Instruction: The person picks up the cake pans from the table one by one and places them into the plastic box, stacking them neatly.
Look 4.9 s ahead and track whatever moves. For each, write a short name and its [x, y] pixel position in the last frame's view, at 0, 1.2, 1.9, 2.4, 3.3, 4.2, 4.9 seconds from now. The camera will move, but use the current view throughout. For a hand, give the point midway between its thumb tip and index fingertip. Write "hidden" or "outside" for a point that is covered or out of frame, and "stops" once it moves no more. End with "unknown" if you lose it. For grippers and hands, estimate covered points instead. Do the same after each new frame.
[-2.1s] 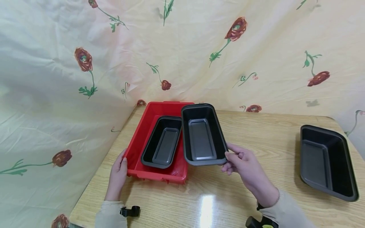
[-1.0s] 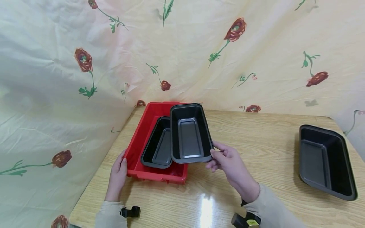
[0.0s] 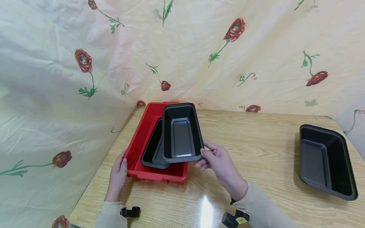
black rectangular cake pan: [182, 133] [171, 136] [168, 138] [167, 138] [165, 138] [165, 138] [165, 141]
right hand: [205, 145] [192, 146] [189, 148] [187, 148] [182, 146] [179, 147] [181, 152]

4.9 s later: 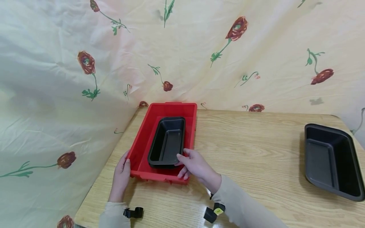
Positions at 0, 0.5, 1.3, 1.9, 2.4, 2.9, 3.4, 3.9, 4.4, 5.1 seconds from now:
right hand: [183, 153] [186, 155] [187, 157] [194, 158] [205, 157] [220, 158] [239, 158] [259, 159] [280, 160] [307, 166]

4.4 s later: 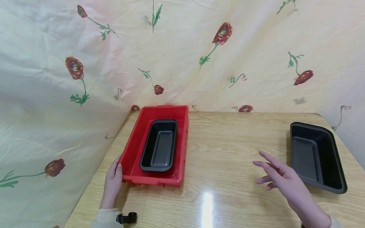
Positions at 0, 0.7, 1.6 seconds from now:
right hand: [267, 157] [292, 162] [320, 164]

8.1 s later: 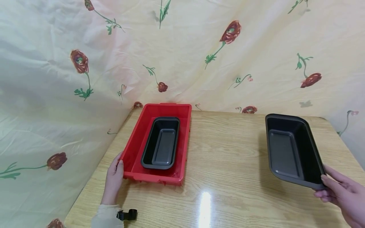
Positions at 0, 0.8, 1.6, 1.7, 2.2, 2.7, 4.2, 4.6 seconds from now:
black rectangular cake pan: [294, 151] [277, 147] [268, 145] [267, 145] [262, 143] [255, 142] [232, 139] [228, 139]
right hand: [328, 171] [312, 166] [302, 164] [301, 163] [294, 160] [288, 158] [263, 151] [257, 150]

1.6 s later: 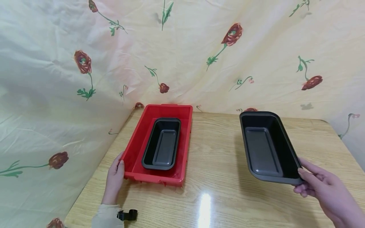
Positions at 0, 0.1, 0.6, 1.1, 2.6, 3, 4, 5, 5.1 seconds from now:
black rectangular cake pan: [269, 147] [268, 146] [262, 145] [256, 144] [233, 140] [229, 140] [219, 140] [208, 137] [206, 137]
right hand: [303, 166] [302, 165] [295, 162] [288, 160] [263, 152] [258, 151] [248, 150] [235, 146] [234, 146]

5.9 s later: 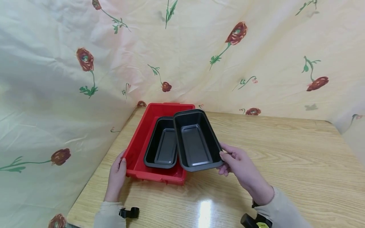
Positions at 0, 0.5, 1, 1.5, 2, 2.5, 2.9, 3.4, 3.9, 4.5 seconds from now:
black rectangular cake pan: [197, 140] [189, 141] [183, 140] [178, 138] [171, 141] [168, 142] [165, 143] stops
right hand: [224, 148] [215, 149] [208, 148] [201, 147] [194, 149] [188, 151] [183, 150] [182, 150] stops

